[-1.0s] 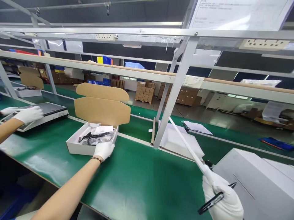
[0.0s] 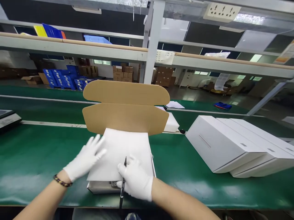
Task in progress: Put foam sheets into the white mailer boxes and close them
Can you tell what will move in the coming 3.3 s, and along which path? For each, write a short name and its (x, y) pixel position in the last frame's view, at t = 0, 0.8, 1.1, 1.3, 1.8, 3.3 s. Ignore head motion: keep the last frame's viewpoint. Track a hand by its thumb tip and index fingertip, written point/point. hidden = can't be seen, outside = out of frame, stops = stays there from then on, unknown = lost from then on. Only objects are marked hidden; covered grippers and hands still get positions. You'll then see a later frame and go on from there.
white mailer box: (123, 147) (126, 150) (127, 150) (127, 150) (127, 172) (135, 148)
white foam sheet: (122, 154) (126, 163) (126, 162) (126, 162) hidden hidden
black marker pen: (123, 183) (143, 150) (147, 152) (151, 154) (160, 159) (162, 158)
left hand: (102, 149)/(103, 138) (121, 148)/(115, 135) unknown
right hand: (121, 182)/(121, 168) (137, 149)/(143, 136) unknown

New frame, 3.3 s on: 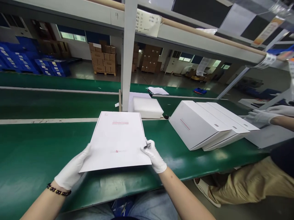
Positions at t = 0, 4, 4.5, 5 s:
white mailer box: (118, 141) (154, 142) (183, 129) (185, 126)
black marker pen: (147, 146) (165, 163) (191, 138) (154, 117)
right hand: (142, 147)/(147, 144) (153, 172)/(150, 162) (194, 130)/(194, 124) (151, 112)/(150, 112)

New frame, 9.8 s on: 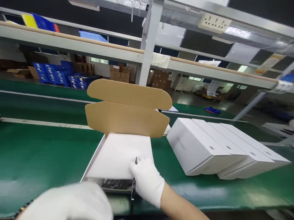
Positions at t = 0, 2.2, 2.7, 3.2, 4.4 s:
black marker pen: (134, 180) (167, 139) (147, 172) (140, 183) (156, 162)
white mailer box: (123, 147) (121, 170) (124, 167) (123, 169) (129, 151)
left hand: (102, 203)/(115, 181) (119, 201)/(121, 185) unknown
right hand: (139, 175)/(132, 166) (154, 137)/(149, 140) (136, 167)/(140, 160) (131, 181)/(135, 167) (152, 161)/(156, 163)

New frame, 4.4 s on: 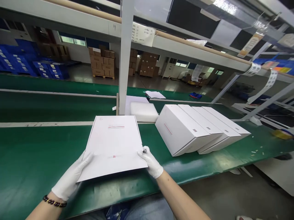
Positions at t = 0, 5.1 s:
left hand: (89, 157)/(90, 146) (130, 150)/(132, 146)

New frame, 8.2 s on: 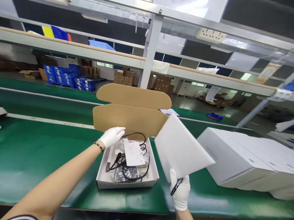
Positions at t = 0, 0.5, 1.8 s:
black marker pen: (165, 172) (183, 186) (140, 156)
white mailer box: (129, 152) (134, 156) (130, 149)
white foam sheet: (158, 141) (165, 144) (130, 158)
black power cable: (130, 160) (141, 163) (131, 183)
left hand: (123, 133)/(125, 131) (138, 151)/(143, 147) (128, 163)/(128, 146)

